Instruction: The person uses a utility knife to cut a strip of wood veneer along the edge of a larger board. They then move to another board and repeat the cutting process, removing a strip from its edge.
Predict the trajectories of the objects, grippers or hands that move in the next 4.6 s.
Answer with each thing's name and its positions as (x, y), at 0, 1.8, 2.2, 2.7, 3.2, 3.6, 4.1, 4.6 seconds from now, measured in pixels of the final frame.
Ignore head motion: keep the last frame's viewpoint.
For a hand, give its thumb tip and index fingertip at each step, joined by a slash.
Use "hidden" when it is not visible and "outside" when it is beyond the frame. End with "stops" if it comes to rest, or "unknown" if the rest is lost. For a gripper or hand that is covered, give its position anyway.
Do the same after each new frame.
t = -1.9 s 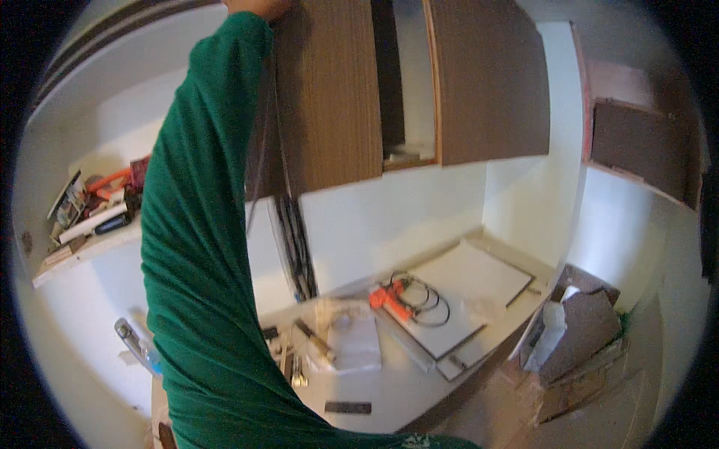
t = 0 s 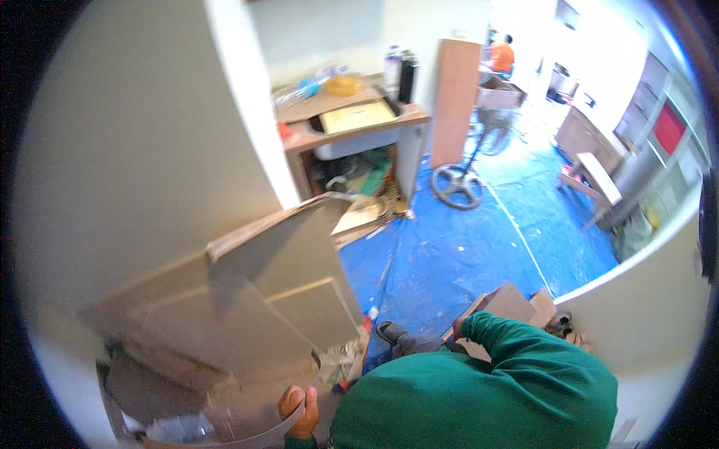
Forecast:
narrow brown veneer strip: (256, 440) (521, 153) (543, 154) (550, 145) (556, 125) (563, 123) (552, 119) (589, 124)
left hand: (310, 391)/(302, 403) (516, 116)/(520, 120) (541, 111)/(542, 113) (551, 116)/(551, 115) (556, 101)/(557, 102) (553, 100)/(551, 100) (543, 102)/(543, 102) (525, 113)/(523, 114)
right hand: (458, 336)/(460, 333) (539, 216)/(542, 222) (554, 218)/(555, 224) (564, 197)/(565, 203) (572, 166)/(573, 169) (578, 154)/(579, 156) (575, 147)/(576, 152) (587, 122)/(589, 125)

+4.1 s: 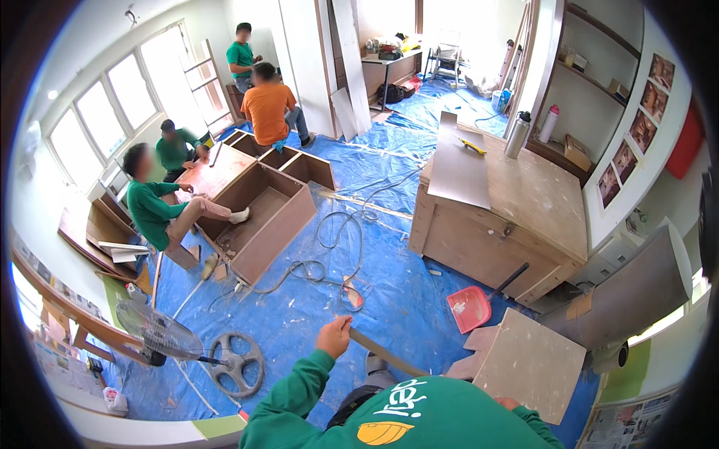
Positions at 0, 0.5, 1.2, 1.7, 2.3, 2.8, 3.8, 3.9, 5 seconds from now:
narrow brown veneer strip: (399, 363) (542, 331) (607, 167) (566, 203) (577, 166) (608, 212) (528, 371) (532, 371) (545, 379)
left hand: (351, 323)/(351, 316) (329, 320)/(325, 327) (343, 318)/(337, 318) (355, 350)/(345, 353) (378, 322)/(373, 336) (382, 315)/(376, 322) (350, 354)/(347, 353) (352, 357)/(349, 356) outside
right hand: (487, 412)/(490, 406) (532, 349)/(538, 354) (599, 196)/(604, 197) (572, 235)/(578, 234) (588, 216)/(588, 214) (607, 222)/(606, 224) (548, 407)/(547, 408) (549, 407)/(548, 408) (559, 389)/(558, 382)

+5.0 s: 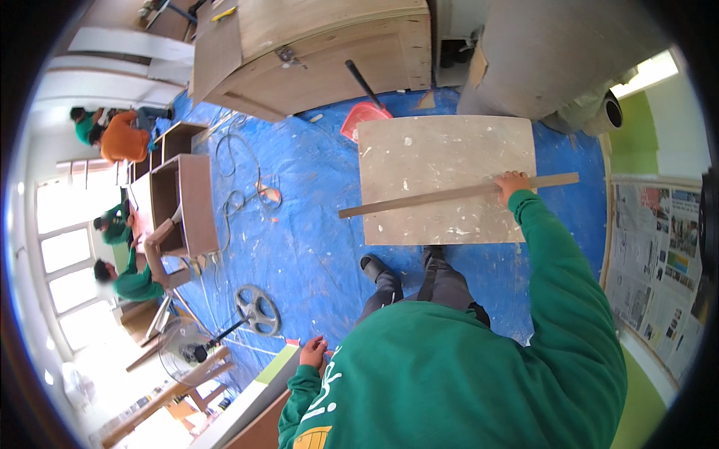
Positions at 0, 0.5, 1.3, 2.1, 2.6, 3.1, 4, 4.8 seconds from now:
narrow brown veneer strip: (458, 193) (444, 186) (444, 186) (444, 186) hidden hidden hidden hidden
wide notched brown veneer sheet: (217, 47) (217, 47) (217, 47) (217, 47) (217, 47) (218, 58) (177, 67) (107, 231)
yellow and black utility knife: (224, 13) (224, 13) (224, 13) (224, 13) (224, 13) (224, 22) (214, 94) (71, 165)
left hand: (324, 342)/(321, 337) (333, 355)/(336, 358) (301, 341)/(301, 337) (290, 323)/(298, 334) (279, 286)/(273, 291) (259, 274)/(260, 283) (256, 252)/(261, 259) (292, 308)/(303, 305)
right hand: (502, 195)/(498, 183) (478, 211)/(480, 195) (416, 281)/(419, 275) (249, 108)/(255, 111) (223, 25)/(228, 16) (228, 26)/(229, 16) (218, 87)/(212, 86) (77, 175)/(70, 172)

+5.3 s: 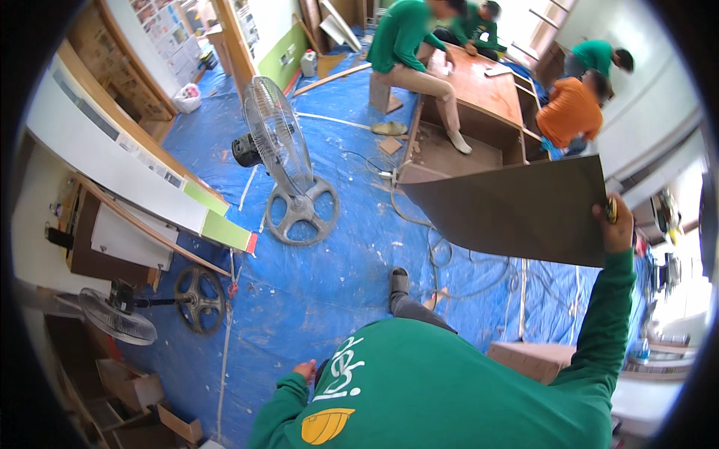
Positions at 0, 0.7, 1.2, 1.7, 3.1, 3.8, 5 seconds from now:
wide notched brown veneer sheet: (519, 211) (426, 9) outside (330, 15) (224, 78) (161, 92) (188, 19)
yellow and black utility knife: (611, 210) (470, 9) outside outside hidden (214, 66) (227, 56)
left hand: (316, 358)/(317, 366) (333, 259)/(335, 257) (299, 85)/(306, 93) (315, 35)/(308, 39) (202, 97)/(199, 94) (168, 93)/(168, 97) (179, 17)/(180, 18)
right hand: (595, 207)/(601, 199) (463, 10)/(463, 4) outside outside (278, 67)/(281, 70) (214, 68)/(216, 69) (225, 58)/(227, 60)

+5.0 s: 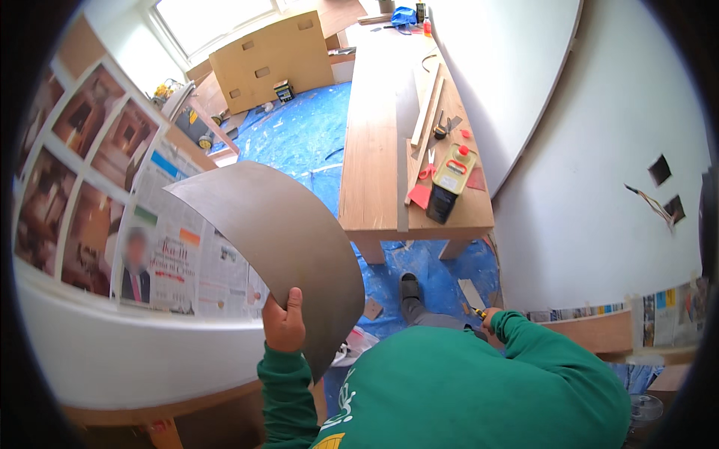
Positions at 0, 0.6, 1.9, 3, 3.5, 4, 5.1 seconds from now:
wide notched brown veneer sheet: (292, 236) (349, 63) (329, 39) (359, 67) stops
yellow and black utility knife: (480, 314) (463, 297) (385, 173) (391, 177) (391, 177) (386, 176) (385, 177)
left hand: (294, 289)/(292, 278) (300, 82)/(295, 73) (340, 53)/(341, 48) (366, 113)/(362, 105) (365, 115)/(364, 109) (362, 111)/(359, 104) (361, 111)/(359, 104)
right hand: (486, 325)/(485, 323) (460, 303)/(460, 304) (392, 162)/(391, 161) (381, 176)/(387, 179) stops

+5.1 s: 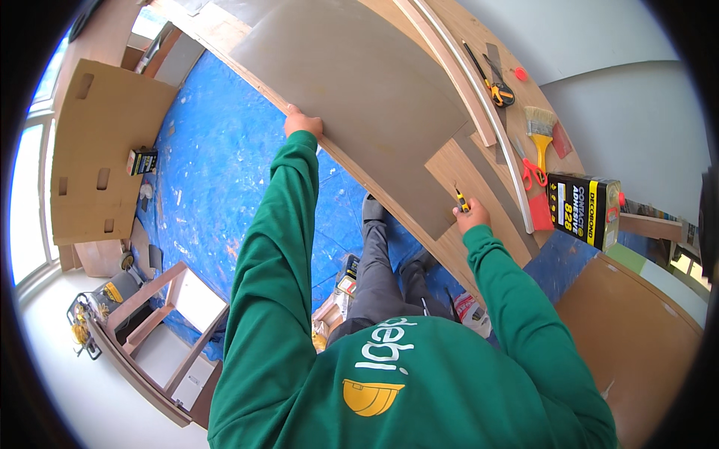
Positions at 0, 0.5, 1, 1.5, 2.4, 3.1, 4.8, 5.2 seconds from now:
wide notched brown veneer sheet: (359, 95) (366, 88) (335, 61) stops
yellow and black utility knife: (462, 202) (485, 178) (469, 115) (482, 113) (505, 35) (513, 15) (516, 177) (512, 171)
long pale plywood stick: (452, 65) (452, 65) (418, 25) (420, 24) outside outside outside outside
left hand: (314, 120)/(288, 107) (318, 120)/(290, 112) (340, 198)/(343, 212) (400, 255)/(398, 244) (467, 39)/outside (413, 211)/(403, 188) outside outside
right hand: (454, 210)/(466, 210) (475, 183)/(487, 178) (469, 126)/(479, 119) (459, 119)/(467, 116) outside outside (500, 164)/(494, 153) (493, 163)/(487, 156)

